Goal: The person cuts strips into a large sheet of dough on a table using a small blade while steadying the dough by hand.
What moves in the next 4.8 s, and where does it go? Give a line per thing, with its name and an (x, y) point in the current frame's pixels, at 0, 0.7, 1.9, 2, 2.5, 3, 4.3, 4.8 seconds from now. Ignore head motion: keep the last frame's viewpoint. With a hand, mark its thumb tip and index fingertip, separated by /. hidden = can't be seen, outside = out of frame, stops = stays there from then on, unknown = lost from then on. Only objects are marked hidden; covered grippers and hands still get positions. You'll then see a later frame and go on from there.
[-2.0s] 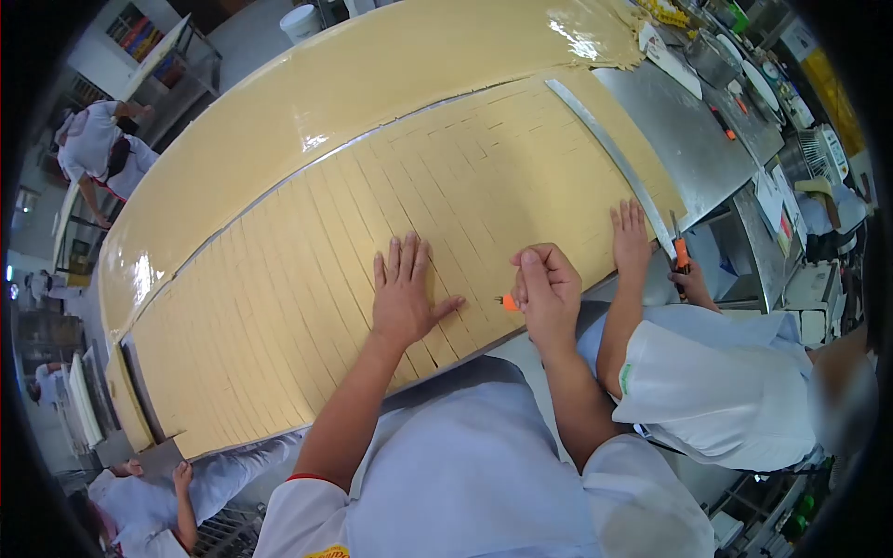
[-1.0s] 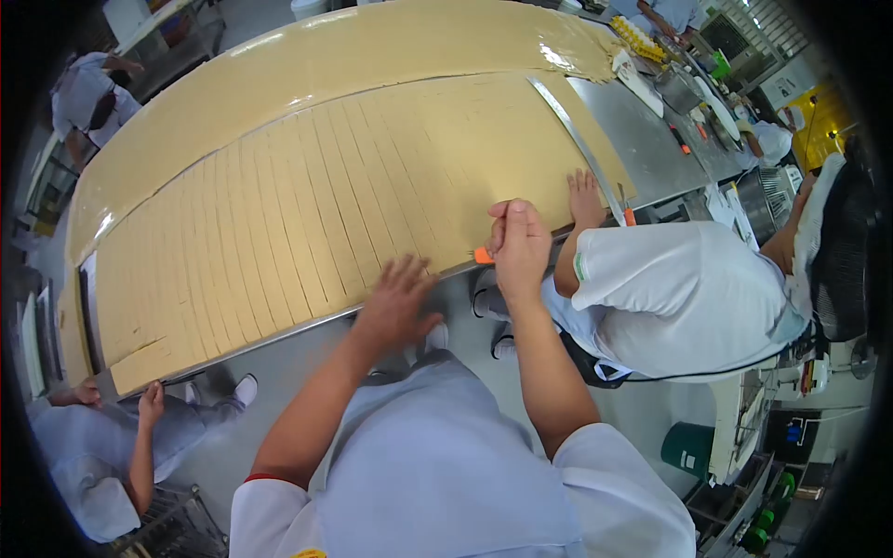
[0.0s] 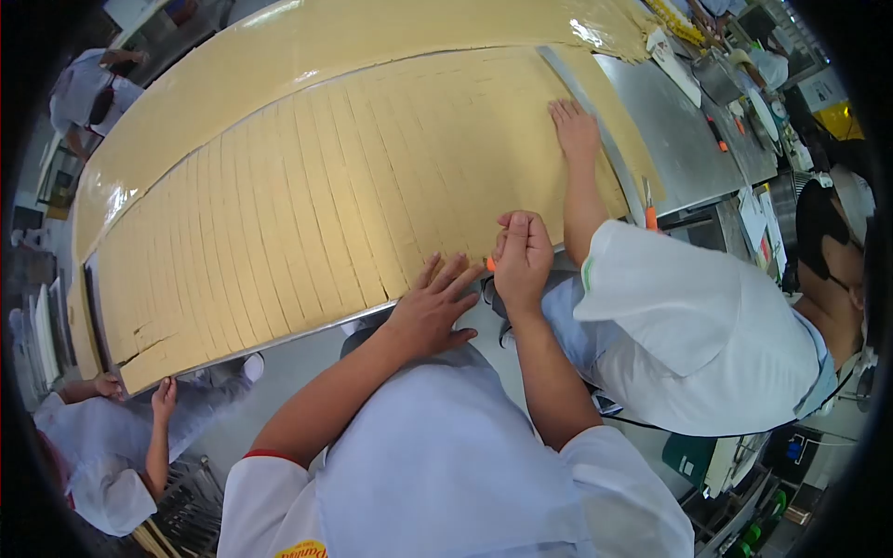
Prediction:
orange-handled cutter knife: (493, 262) (473, 259) (487, 238) (486, 239) (461, 237) (441, 230) (487, 211) (484, 213)
left hand: (475, 334)/(472, 297) (465, 320)/(452, 284) (476, 319)/(458, 271) (480, 318)/(464, 268) (471, 311)/(446, 264) (449, 309)/(420, 266) (467, 270)/(445, 230) (477, 285)/(470, 230)
right hand: (518, 214)/(502, 223) (510, 213)/(493, 218) (514, 189)/(499, 196) (511, 191)/(497, 197) (490, 187)/(479, 192) (449, 188)/(441, 194) (505, 162)/(494, 168) (511, 163)/(498, 170)

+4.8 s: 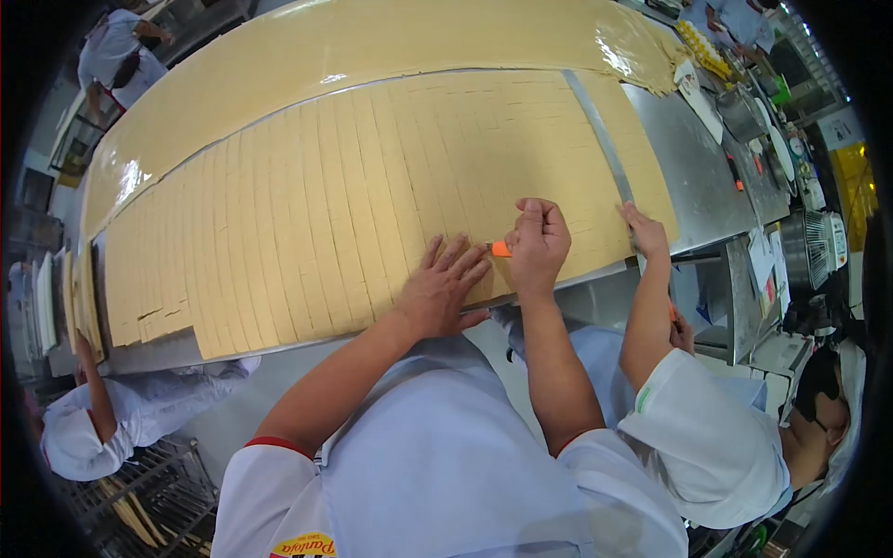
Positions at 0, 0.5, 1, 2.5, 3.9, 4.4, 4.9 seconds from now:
orange-handled cutter knife: (502, 248) (502, 239) (476, 240) (488, 210) (475, 193) (489, 180) hidden
left hand: (487, 314)/(486, 260) (491, 300)/(473, 257) (468, 306)/(444, 271) (482, 283)/(457, 236) (472, 269)/(453, 220) (489, 256)/(466, 212) (470, 268)/(460, 213)
right hand: (535, 201)/(521, 206) (529, 192)/(515, 196) (498, 192)/(484, 198) (500, 162)/(490, 172) (493, 144)/(480, 152) (512, 130)/(499, 138) (534, 153)/(525, 164)

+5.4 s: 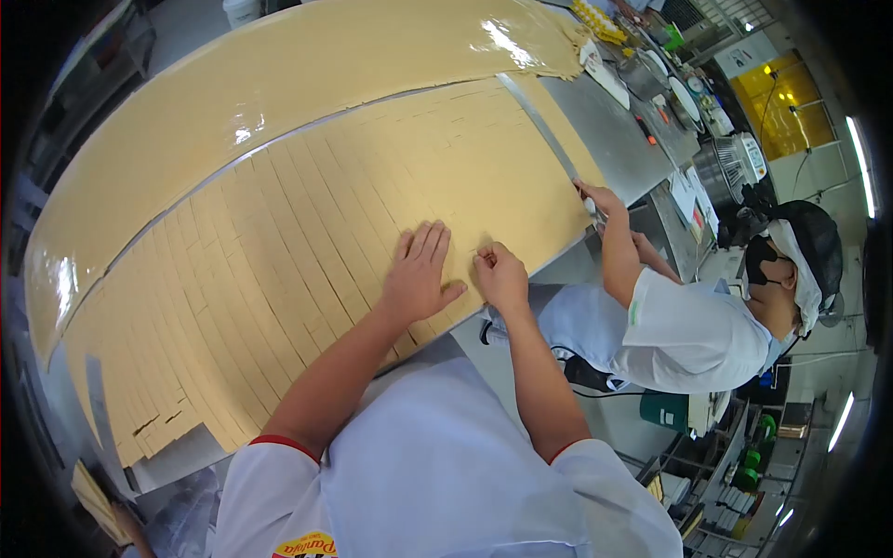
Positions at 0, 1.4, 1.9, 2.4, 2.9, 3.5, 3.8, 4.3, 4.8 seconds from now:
orange-handled cutter knife: hidden (467, 200) (460, 200) (426, 210) (467, 187) (467, 165) (439, 190) (430, 177) (439, 177)
left hand: (463, 279)/(446, 228) (447, 265)/(431, 244) (452, 266)/(421, 242) (442, 263)/(413, 238) (459, 255)/(433, 222) (459, 238)/(430, 205) (441, 250)/(416, 229) (428, 241)/(400, 227) (444, 237)/(415, 215)
right hand: (479, 258)/(482, 254) (471, 154)/(463, 155) (460, 154)/(447, 156) (436, 157)/(423, 160) (481, 142)/(469, 143) (482, 122)/(469, 123) (447, 141)/(436, 143) (435, 131)/(422, 135) (449, 131)/(438, 134)

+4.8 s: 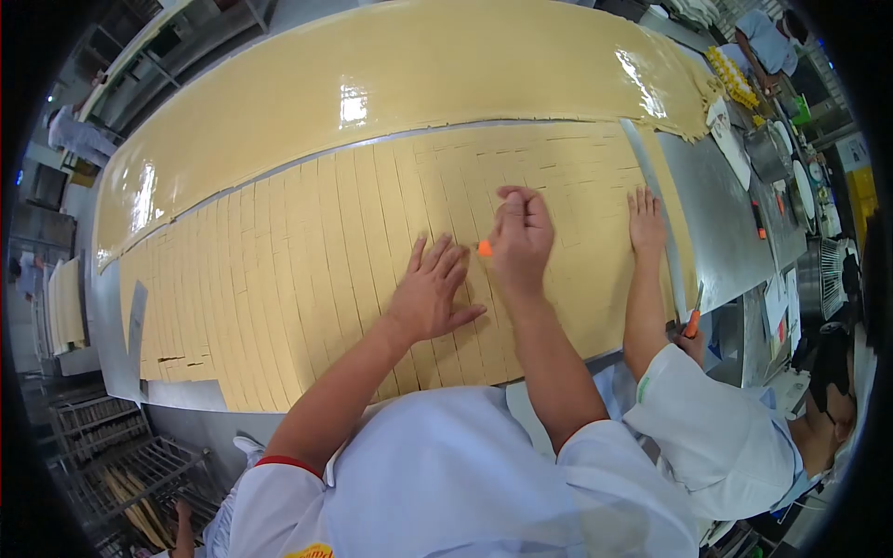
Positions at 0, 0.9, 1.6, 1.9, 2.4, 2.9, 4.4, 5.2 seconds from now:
orange-handled cutter knife: (486, 248) (479, 233) (470, 216) (495, 211) (487, 205) (457, 199) (467, 184) (461, 159)
left hand: (482, 307)/(460, 273) (478, 292)/(453, 263) (468, 277)/(438, 247) (485, 280)/(458, 246) (495, 270)/(471, 230) (471, 269)/(440, 234) (480, 245)/(451, 203) (461, 233)/(431, 196)
right hand: (512, 195)/(499, 194) (498, 180)/(486, 181) (491, 164)/(476, 167) (517, 158)/(502, 161) (507, 153)/(494, 154) (475, 148)/(461, 151) (491, 134)/(478, 136) (480, 114)/(465, 116)

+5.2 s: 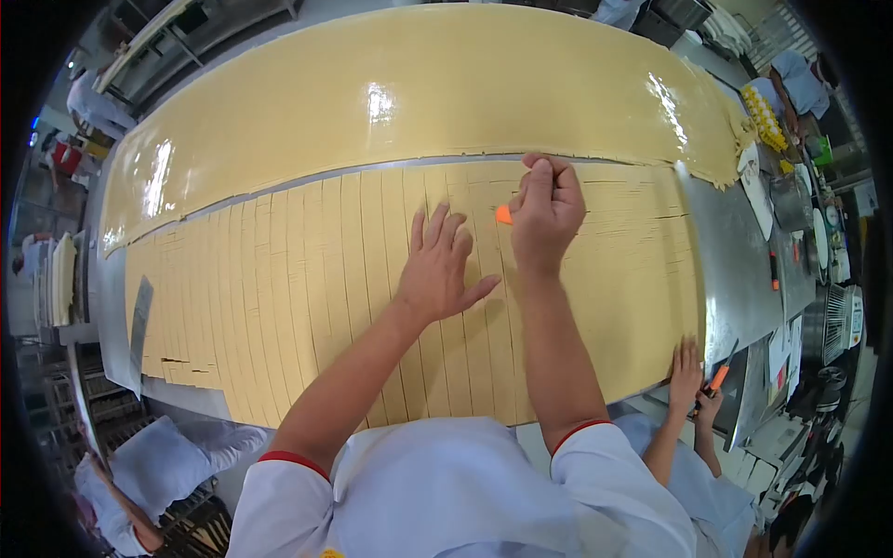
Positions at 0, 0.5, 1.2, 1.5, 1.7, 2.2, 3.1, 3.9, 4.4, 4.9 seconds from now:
orange-handled cutter knife: (505, 213) (524, 215) (485, 201) (478, 196) (485, 191) (513, 194) (468, 183) (507, 167) (510, 143) (485, 140)
left hand: (492, 282)/(464, 238) (519, 280)/(497, 229) (494, 266)/(463, 230) (484, 263)/(454, 229) (490, 257)/(458, 221) (519, 259)/(492, 215) (488, 238)/(457, 203) (514, 230)/(482, 186) (512, 217)/(487, 174) (487, 211)/(457, 175)
right hand: (531, 166)/(514, 165) (554, 169)/(538, 170) (511, 156)/(496, 159) (498, 151)/(485, 155) (509, 143)/(494, 145) (544, 145)/(529, 147) (493, 133)/(481, 136) (535, 120)/(521, 121) (531, 99)/(517, 101) (511, 95)/(495, 97)

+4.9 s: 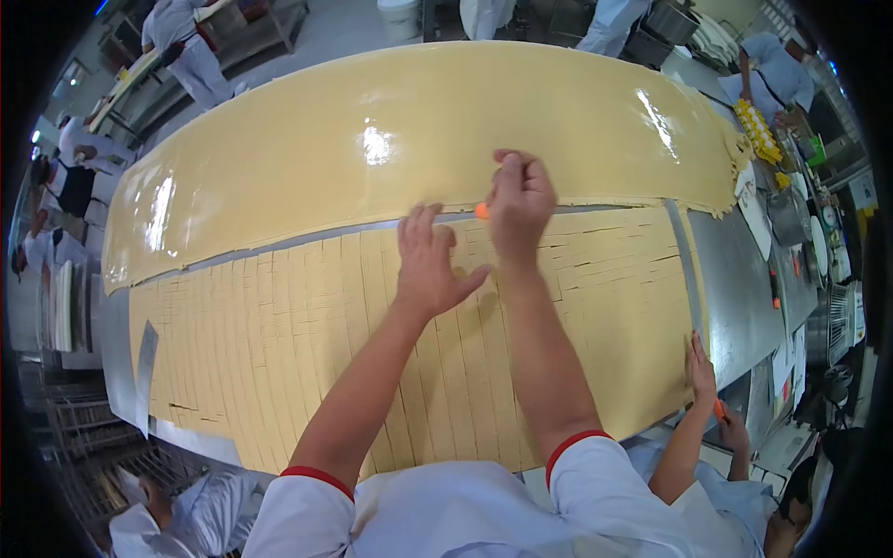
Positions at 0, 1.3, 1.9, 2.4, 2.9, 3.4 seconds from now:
orange-handled cutter knife: (483, 211) (445, 469) outside outside (587, 525) (569, 485)
left hand: (486, 274)/(455, 238) (456, 490)/(447, 474) outside/(442, 546) outside/(453, 556) (508, 525)/(506, 510) (532, 504)/(529, 495)
right hand: (508, 162)/(491, 164) (503, 481)/(503, 457) outside/(419, 539) outside (608, 502)/(596, 500) (592, 454)/(581, 454)

